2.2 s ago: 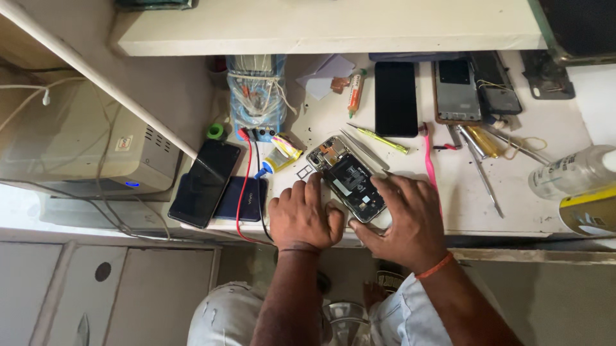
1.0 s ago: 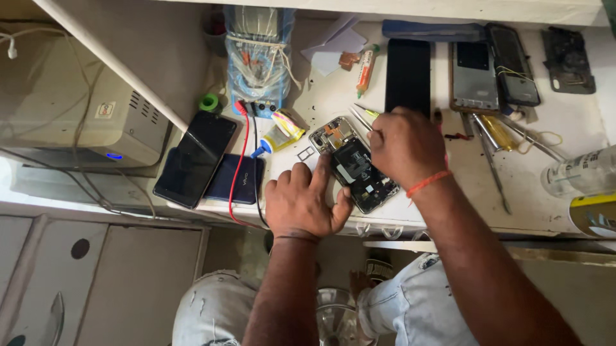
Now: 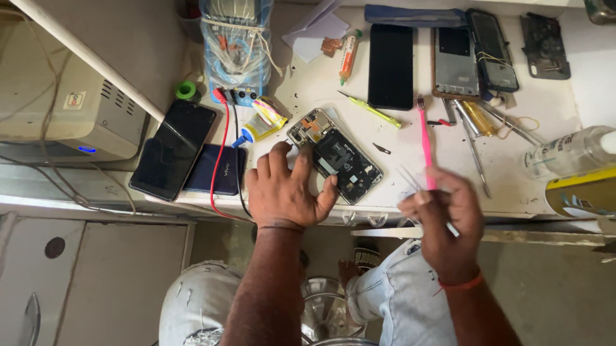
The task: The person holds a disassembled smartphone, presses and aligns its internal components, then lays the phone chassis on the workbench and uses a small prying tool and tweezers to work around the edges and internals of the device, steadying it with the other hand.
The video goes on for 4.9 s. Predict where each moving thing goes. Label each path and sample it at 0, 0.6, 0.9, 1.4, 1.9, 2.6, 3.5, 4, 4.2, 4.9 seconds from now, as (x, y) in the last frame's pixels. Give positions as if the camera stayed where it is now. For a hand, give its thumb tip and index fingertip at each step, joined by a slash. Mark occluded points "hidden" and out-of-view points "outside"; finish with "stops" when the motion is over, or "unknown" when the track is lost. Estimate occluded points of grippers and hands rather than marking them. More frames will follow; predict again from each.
metal tweezers: (429, 201) (408, 212) (403, 215) (404, 216) (400, 216) (399, 216) (401, 205) (394, 191) (412, 208) (385, 187)
right hand: (419, 196)/(426, 179) (395, 199)/(394, 190) (392, 201)/(393, 197) (392, 200)/(394, 198) (391, 201)/(390, 197) (389, 203)/(389, 199) (385, 194)/(386, 186) (377, 183)/(377, 174) (392, 195)/(395, 186) (376, 172)/(376, 171)

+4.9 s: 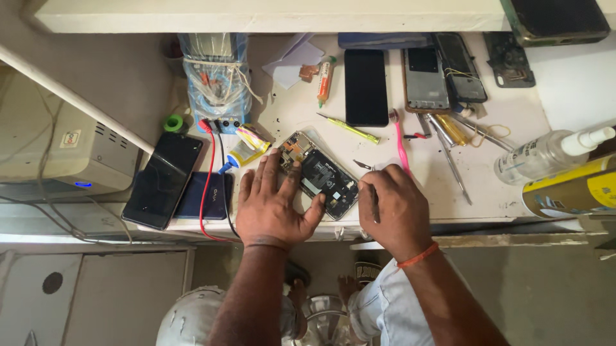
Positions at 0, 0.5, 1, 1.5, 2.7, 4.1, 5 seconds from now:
metal tweezers: (373, 200) (405, 192) (397, 198) (400, 182) (397, 170) (398, 158) (396, 157)
left hand: (320, 196)/(298, 161) (321, 196)/(297, 161) (321, 195)/(297, 161) (333, 202)/(295, 161) (340, 214)/(297, 160) stops
right hand: (364, 185)/(364, 184) (393, 172)/(396, 173) (386, 195)/(387, 185) (383, 185)/(383, 183) (383, 174)/(383, 175) (382, 167)/(381, 167) (379, 166)/(379, 171)

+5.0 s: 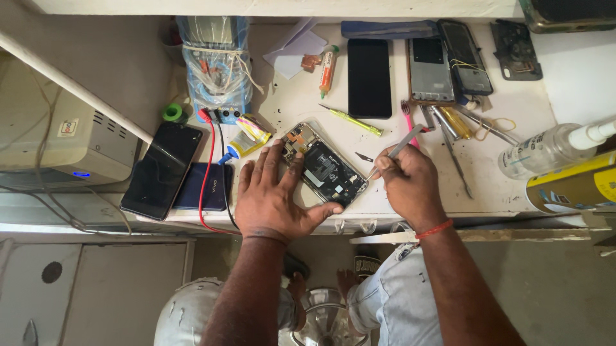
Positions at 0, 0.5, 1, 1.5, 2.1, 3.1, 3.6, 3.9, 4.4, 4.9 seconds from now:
metal tweezers: (397, 151) (393, 152) (401, 157) (400, 156) (398, 157) (397, 157) (396, 158) (401, 160) (396, 161) (387, 170)
left hand: (342, 211)/(298, 153) (341, 210)/(299, 152) (342, 208)/(299, 152) (342, 224)/(297, 150) stops
right hand: (379, 159)/(379, 164) (378, 162)/(377, 165) (387, 164)/(384, 168) (385, 165)/(383, 168) (387, 167)/(383, 171) (382, 169)/(381, 173) (380, 169)/(378, 174) (386, 168)/(382, 171) (381, 172)/(380, 175) (371, 180)/(371, 182)

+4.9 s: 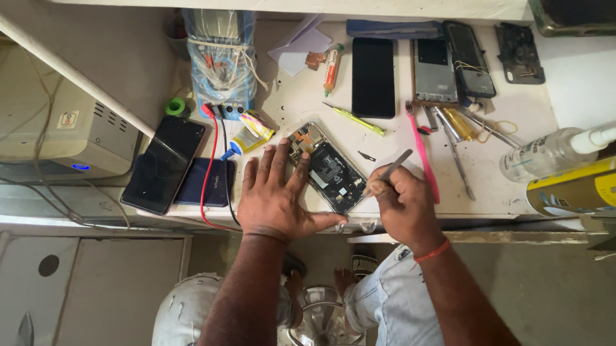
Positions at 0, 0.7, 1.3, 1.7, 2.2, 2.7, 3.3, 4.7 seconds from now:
metal tweezers: (389, 172) (380, 181) (408, 171) (406, 168) (401, 170) (401, 172) (418, 172) (406, 198)
left hand: (342, 224)/(305, 154) (341, 222)/(304, 154) (344, 214)/(304, 154) (342, 213)/(304, 155) stops
right hand: (373, 182)/(372, 183) (367, 189)/(366, 187) (388, 172)/(389, 174) (388, 172)/(387, 174) (385, 175)/(383, 176) (386, 176)/(383, 176) (394, 172)/(393, 173) (386, 186)/(393, 186)

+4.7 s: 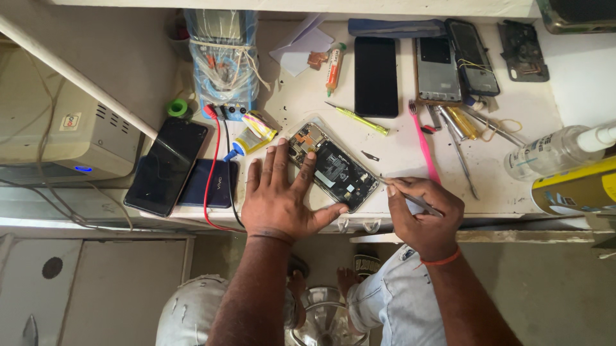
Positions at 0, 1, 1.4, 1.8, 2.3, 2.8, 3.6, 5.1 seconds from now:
metal tweezers: (412, 198) (409, 201) (410, 200) (406, 198) (407, 199) (398, 198) (400, 198) (373, 172)
right hand: (391, 186)/(398, 187) (391, 188)/(398, 189) (390, 188)/(397, 187) (387, 187)/(393, 185) (388, 189)/(394, 185) (379, 185)/(385, 182) (382, 183)/(387, 180) (354, 167)/(360, 162)

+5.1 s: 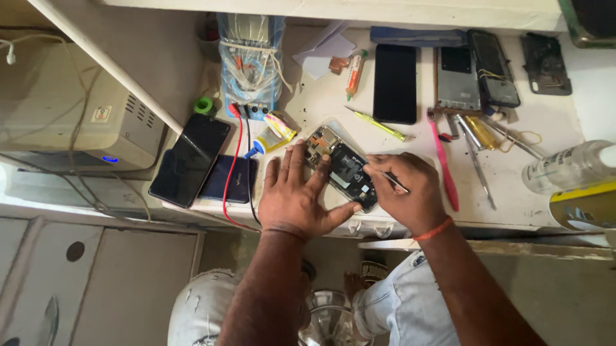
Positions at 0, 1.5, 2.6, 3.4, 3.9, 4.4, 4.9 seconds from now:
opened smartphone chassis: (341, 168) (344, 170) (345, 172) (347, 173) (348, 173) (350, 172) (352, 172)
metal tweezers: (388, 177) (366, 153) (356, 141) (361, 144) (373, 148) (373, 144) (373, 138)
right hand: (369, 171)/(375, 166) (348, 146)/(354, 143) (341, 140)/(345, 137) (345, 142)/(350, 140) (354, 139)/(358, 140) (353, 138)/(356, 139) (352, 135)/(356, 135)

